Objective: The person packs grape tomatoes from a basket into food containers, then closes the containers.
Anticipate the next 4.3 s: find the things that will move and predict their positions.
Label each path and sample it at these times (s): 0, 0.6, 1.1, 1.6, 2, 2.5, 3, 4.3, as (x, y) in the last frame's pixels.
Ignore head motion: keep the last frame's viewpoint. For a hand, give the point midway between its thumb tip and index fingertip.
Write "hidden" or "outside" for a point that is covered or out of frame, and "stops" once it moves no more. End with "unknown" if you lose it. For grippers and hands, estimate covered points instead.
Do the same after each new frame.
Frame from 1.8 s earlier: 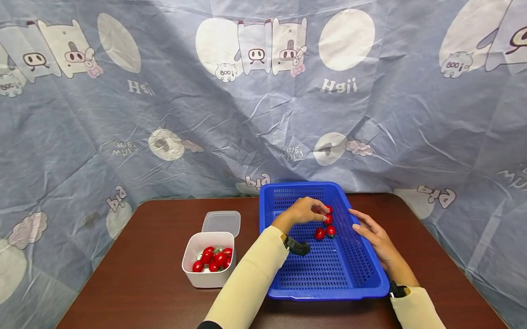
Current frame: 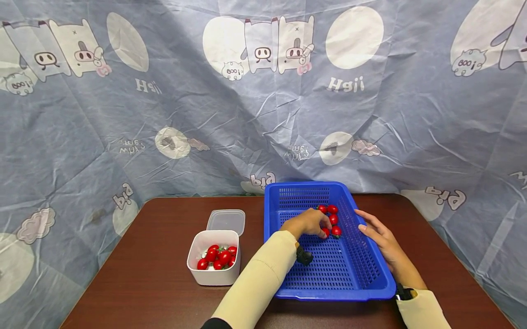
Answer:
red grape tomato: (326, 232) (326, 234) (327, 228) (328, 223) (326, 220) (308, 213) (280, 209) (224, 243)
left hand: (334, 235) (334, 237) (335, 232) (337, 226) (336, 223) (318, 217) (290, 212) (232, 244)

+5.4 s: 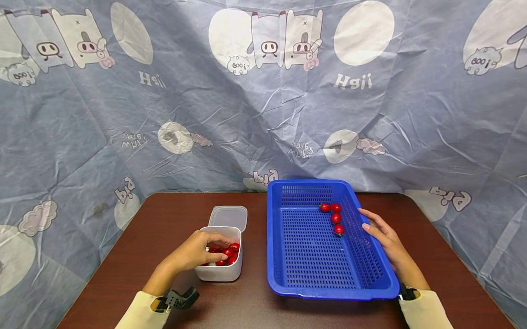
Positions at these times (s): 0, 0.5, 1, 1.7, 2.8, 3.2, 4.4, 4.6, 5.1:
left hand: (236, 251) (237, 248) (244, 235) (278, 209) (313, 185) (323, 185) (341, 201) (340, 205) (342, 209)

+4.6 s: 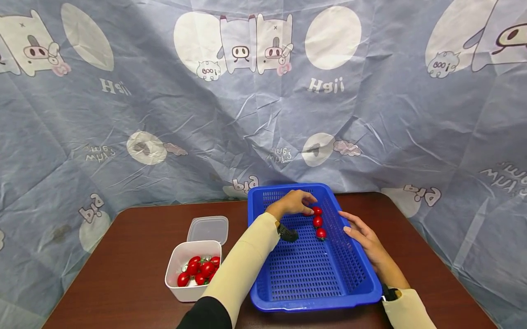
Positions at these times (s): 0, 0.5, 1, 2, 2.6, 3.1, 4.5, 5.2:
red grape tomato: (317, 211) (317, 211) (318, 212) (318, 218) (318, 220) (318, 212) (303, 193) (264, 204)
left hand: (321, 208) (322, 211) (323, 215) (323, 220) (323, 222) (326, 216) (312, 196) (275, 207)

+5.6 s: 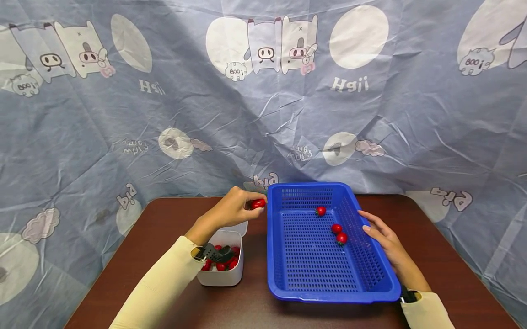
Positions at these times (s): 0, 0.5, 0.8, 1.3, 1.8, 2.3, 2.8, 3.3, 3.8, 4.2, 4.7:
red grape tomato: (258, 204) (234, 218) (227, 226) (220, 242) (222, 246) (226, 244) (221, 248) (221, 248) hidden hidden hidden
left hand: (269, 208) (247, 220) (239, 231) (232, 248) (237, 249) (237, 246) (235, 239) (241, 230) (267, 215) (287, 208) (313, 201)

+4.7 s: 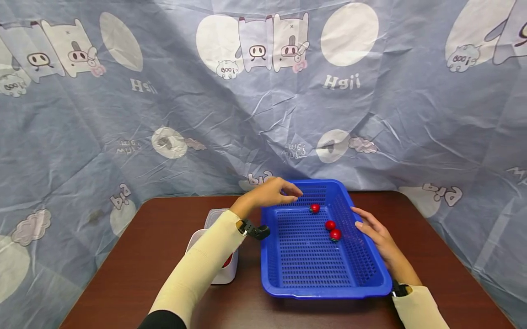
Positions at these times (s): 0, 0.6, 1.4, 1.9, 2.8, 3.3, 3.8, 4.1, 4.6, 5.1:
left hand: (306, 198) (326, 199) (341, 209) (338, 219) (340, 225) stops

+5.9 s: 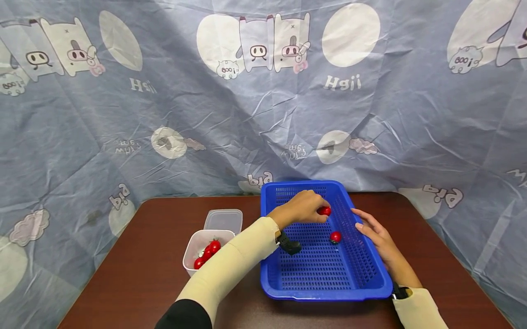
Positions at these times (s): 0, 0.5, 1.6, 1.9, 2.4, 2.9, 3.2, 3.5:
red grape tomato: (325, 211) (309, 206) (246, 209) (230, 216) (220, 229) (219, 239) (220, 242) (228, 245)
left hand: (330, 218) (317, 211) (257, 213) (242, 219) (230, 233) (230, 242) stops

